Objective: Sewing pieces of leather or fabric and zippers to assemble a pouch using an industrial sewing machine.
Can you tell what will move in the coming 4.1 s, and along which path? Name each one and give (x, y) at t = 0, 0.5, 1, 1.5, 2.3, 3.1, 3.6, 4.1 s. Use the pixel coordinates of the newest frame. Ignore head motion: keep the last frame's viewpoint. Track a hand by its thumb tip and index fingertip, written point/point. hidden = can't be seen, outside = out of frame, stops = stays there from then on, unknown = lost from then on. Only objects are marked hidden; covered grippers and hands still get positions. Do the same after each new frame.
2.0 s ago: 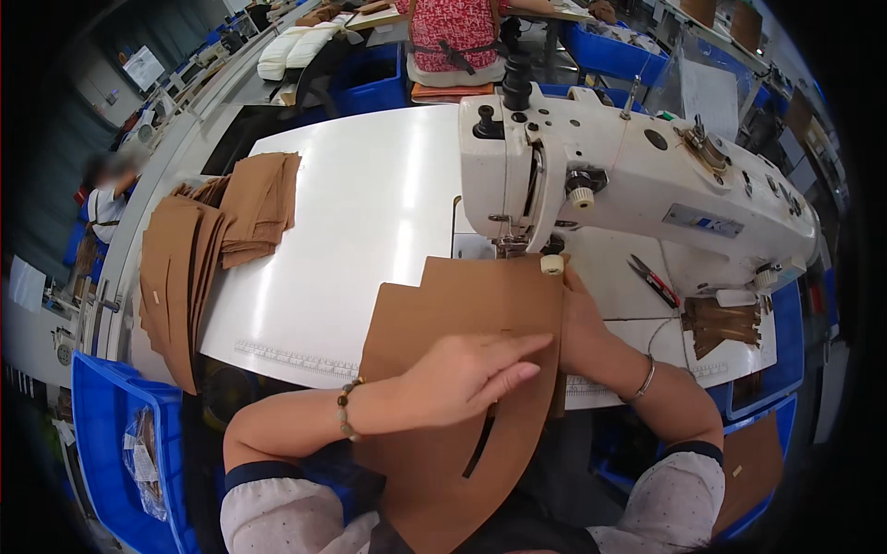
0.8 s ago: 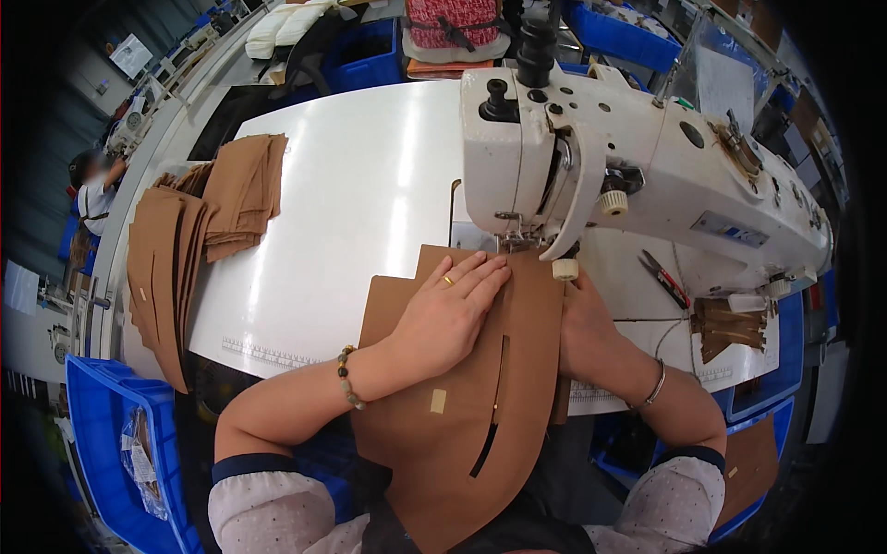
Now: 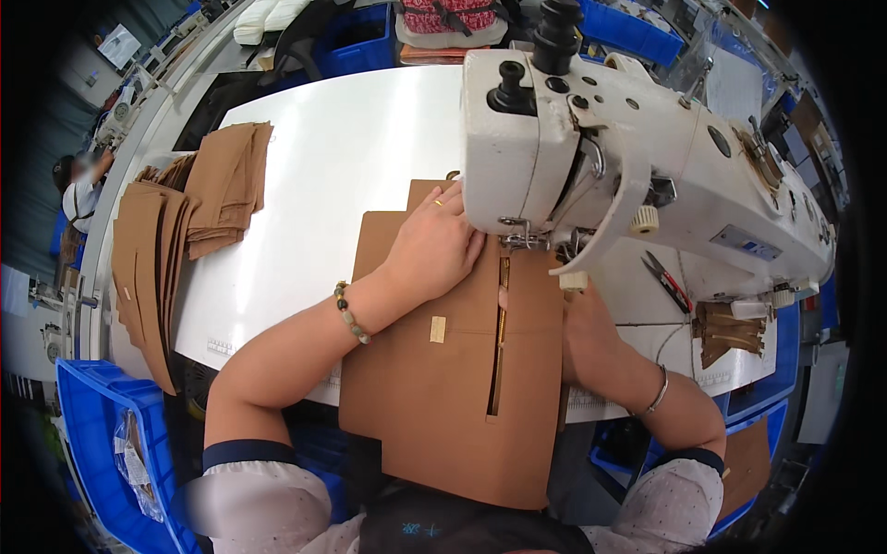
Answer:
left hand: (479, 233)/(484, 214) (477, 316)/(492, 268) (478, 317)/(498, 268) (473, 306)/(495, 269) (487, 307)/(491, 279) stops
right hand: (523, 343)/(502, 295) (524, 345)/(505, 299) (525, 345)/(506, 299) (525, 345)/(507, 298) (550, 303)/(558, 273) (509, 338)/(517, 265) unknown

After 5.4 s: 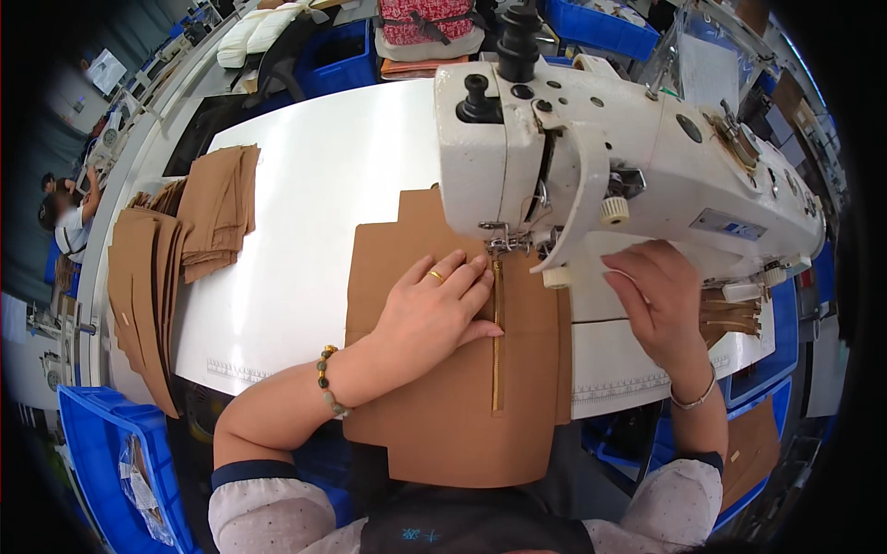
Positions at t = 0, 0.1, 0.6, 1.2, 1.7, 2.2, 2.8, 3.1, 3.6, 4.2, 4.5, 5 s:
brown leather panel with brass zipper: (455, 330) (454, 329) (454, 326) (453, 330) (453, 332) (454, 335) (455, 331) (455, 326) (456, 319) stops
left hand: (494, 330)/(488, 274) (494, 330)/(488, 274) (496, 327)/(486, 277) (495, 334)/(485, 277) (495, 335)/(483, 276) (488, 346)/(489, 276) (491, 340)/(487, 275) (492, 337)/(486, 271) (493, 329)/(485, 265) (492, 326)/(478, 267) (486, 452)/(491, 377) (462, 385)/(454, 393)
right hand: (612, 276)/(618, 257) (585, 262)/(588, 244) (578, 233)/(574, 225) (546, 270)/(548, 251) (507, 332)/(504, 277) (507, 333)/(505, 278) (506, 330)/(505, 273) (506, 325)/(505, 271) (507, 317)/(505, 271) (511, 302)/(509, 260) (547, 340)/(553, 307) (518, 412)/(519, 395)

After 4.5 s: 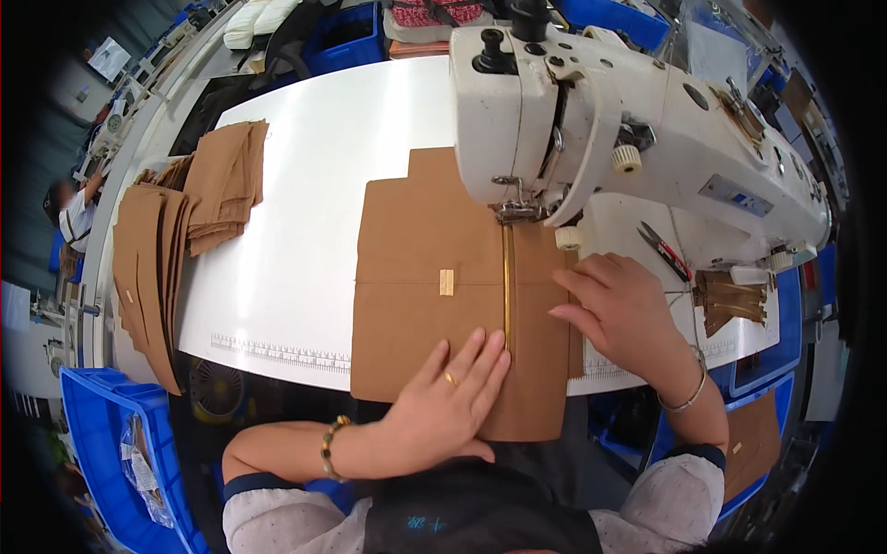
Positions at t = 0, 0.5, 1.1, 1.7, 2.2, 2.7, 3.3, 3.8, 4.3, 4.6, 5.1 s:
brown leather panel with brass zipper: (463, 281) (463, 284) (463, 283) (465, 283) (465, 282) (465, 283) (463, 288) (463, 288) (463, 287) (465, 259) (465, 229)
left hand: (493, 428)/(500, 350) (471, 354)/(462, 365) (467, 349)/(455, 367) (480, 409)/(508, 370) (479, 410)/(506, 369) (499, 436)/(500, 374) (495, 386)/(496, 296) (498, 387)/(490, 296) (497, 386)/(494, 296) (497, 358)/(496, 267) (496, 319)/(493, 234)
right hand: (557, 313)/(563, 278) (526, 386)/(527, 368) (526, 386)/(516, 363) (524, 407)/(512, 386) (522, 414)/(511, 395) (529, 386)/(527, 364) (519, 380)/(511, 335) (514, 365)/(506, 289) (516, 377)/(515, 305) (517, 353)/(516, 286) (513, 320)/(515, 268)

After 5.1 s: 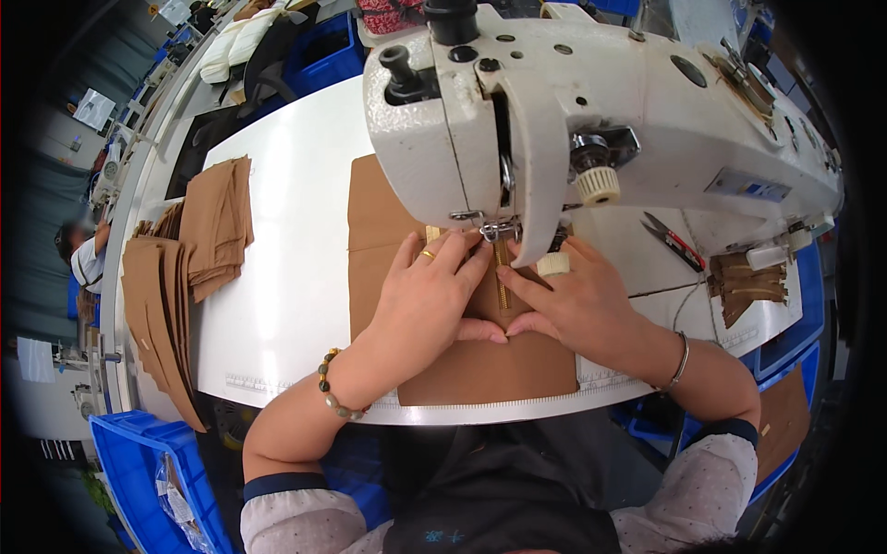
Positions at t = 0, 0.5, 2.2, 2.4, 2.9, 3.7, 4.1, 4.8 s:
brown leather panel with brass zipper: (455, 247) (455, 241) (433, 211) (432, 211) (429, 202) (432, 193) (441, 193) (441, 193)
left hand: (498, 336)/(485, 247) (498, 342)/(493, 286) (502, 316)/(488, 259) (505, 321)/(489, 261) (504, 310)/(487, 251) (504, 303)/(489, 248) (508, 304)/(496, 245) (511, 305)/(495, 246)
right hand: (516, 334)/(512, 282) (522, 342)/(514, 301) (523, 294)/(513, 255) (544, 282)/(532, 259) (518, 300)/(505, 252) (515, 298)/(508, 254) unknown

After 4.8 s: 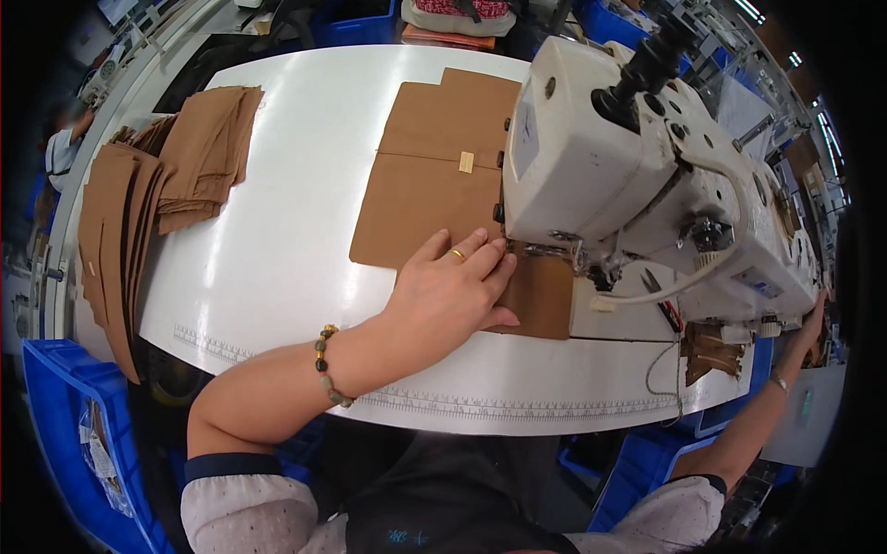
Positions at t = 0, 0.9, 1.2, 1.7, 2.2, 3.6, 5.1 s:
brown leather panel with brass zipper: (468, 191) (468, 189) (464, 191) (576, 284) (576, 285) (574, 293) (531, 256)
left hand: (507, 320)/(507, 259) (525, 339)/(527, 285) (527, 320)/(531, 288) (432, 313)/(462, 286) (436, 310)/(463, 282) (490, 326)/(521, 288) (493, 202)/(496, 168)
right hand: (816, 291)/(805, 281) (792, 314)/(791, 300) (792, 313)/(789, 298) (819, 290)/(812, 281) (806, 311)/(796, 301) (603, 375)/(613, 346) (537, 317)/(533, 273)

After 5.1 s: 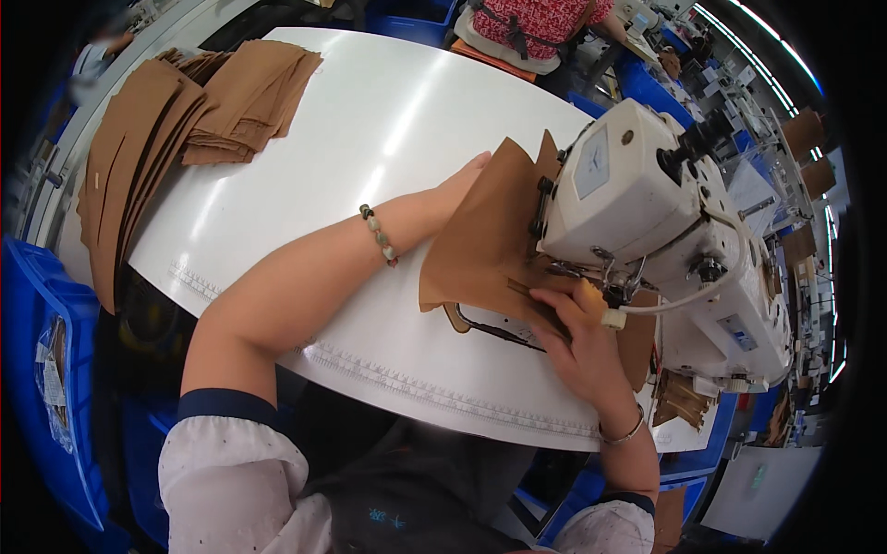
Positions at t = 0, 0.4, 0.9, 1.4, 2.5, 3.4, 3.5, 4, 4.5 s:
brown leather panel with brass zipper: (541, 277) (536, 279) (525, 280) (545, 285) (556, 271) (556, 272) (555, 270) (558, 291) (575, 302)
left hand: (515, 221)/(524, 191) (514, 215)/(525, 205) (452, 153)/(458, 126) (496, 329)/(516, 282) (515, 326)/(520, 286) (518, 325)/(523, 283) (516, 325)/(522, 283) (501, 319)/(515, 277) (490, 319)/(503, 281)
right hand: (535, 334)/(540, 293) (529, 345)/(538, 301) (489, 394)/(530, 308) (512, 393)/(549, 301) (788, 377)/(785, 367) (775, 386)/(775, 377) (769, 384)/(771, 376) (588, 346)/(597, 338) (509, 327)/(526, 302)

